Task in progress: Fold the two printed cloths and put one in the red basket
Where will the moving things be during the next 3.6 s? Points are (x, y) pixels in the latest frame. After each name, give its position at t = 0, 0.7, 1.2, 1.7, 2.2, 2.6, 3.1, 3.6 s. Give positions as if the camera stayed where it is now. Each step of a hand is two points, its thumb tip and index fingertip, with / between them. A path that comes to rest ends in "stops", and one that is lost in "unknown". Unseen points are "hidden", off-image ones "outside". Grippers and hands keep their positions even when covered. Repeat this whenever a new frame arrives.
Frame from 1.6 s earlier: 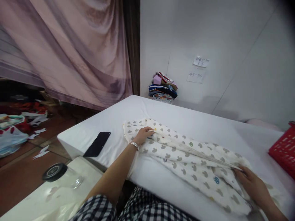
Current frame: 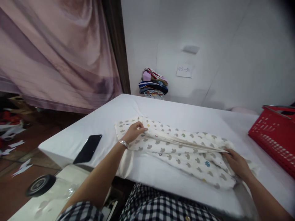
left hand: (147, 129)/(144, 129) (140, 133)/(139, 136) (155, 137)/(157, 135) (168, 140)/(166, 141) (167, 138)/(164, 139) (167, 137)/(165, 138) (162, 135)/(160, 137) (156, 127)/(153, 130)
right hand: (224, 153)/(222, 152) (219, 147)/(218, 149) (215, 150)/(214, 151) (216, 150)/(214, 152) (215, 150)/(213, 151) (216, 150)/(214, 151) (226, 151)/(222, 153) (227, 145)/(228, 151)

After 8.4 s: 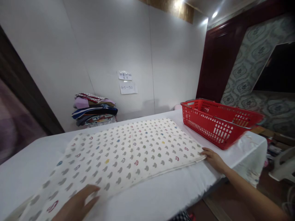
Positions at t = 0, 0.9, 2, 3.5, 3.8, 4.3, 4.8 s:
white mushroom-print cloth: (129, 153) (130, 151) (128, 151) (127, 150) (126, 147) (127, 147) (137, 151)
right hand: (207, 157)/(201, 152) (185, 159)/(182, 158) (173, 171)/(171, 171) (201, 153)/(202, 148) (200, 149)/(201, 147) (203, 151)/(203, 147) (198, 153)/(196, 147)

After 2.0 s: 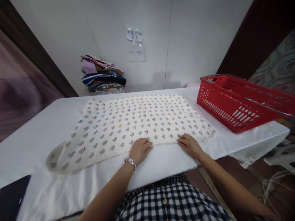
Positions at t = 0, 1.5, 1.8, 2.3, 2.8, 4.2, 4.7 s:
white mushroom-print cloth: (137, 120) (137, 119) (135, 116) (136, 116) (145, 122) (141, 122) (140, 122)
left hand: (151, 147)/(152, 145) (157, 146)/(159, 148) (155, 147)/(159, 148) (156, 147)/(159, 149) (161, 152)/(160, 151) (58, 152)/(56, 155) (29, 161)/(36, 163)
right hand: (179, 143)/(177, 142) (208, 132)/(211, 127) (210, 128)/(210, 126) (212, 131)/(212, 127) (206, 131)/(205, 126) unknown

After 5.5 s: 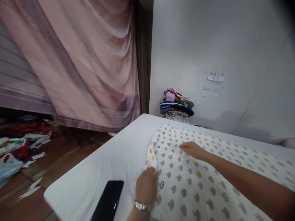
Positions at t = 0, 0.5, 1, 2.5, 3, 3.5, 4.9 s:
white mushroom-print cloth: (217, 166) (198, 155) (221, 171) (220, 174) (213, 167) (222, 175) (209, 168)
right hand: (180, 148)/(178, 149) (164, 125)/(168, 123) (196, 142)/(197, 137) (197, 122)/(195, 123) (158, 132)/(157, 128) (153, 152)/(152, 149) (144, 148)/(144, 143)

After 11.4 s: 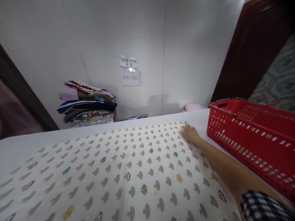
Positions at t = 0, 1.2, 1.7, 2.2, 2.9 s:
white mushroom-print cloth: (127, 169) (127, 169) (127, 169) (127, 169) (135, 179)
right hand: (181, 133)/(183, 129) (211, 179)/(213, 167) (226, 195)/(221, 183) (234, 215)/(228, 183) outside

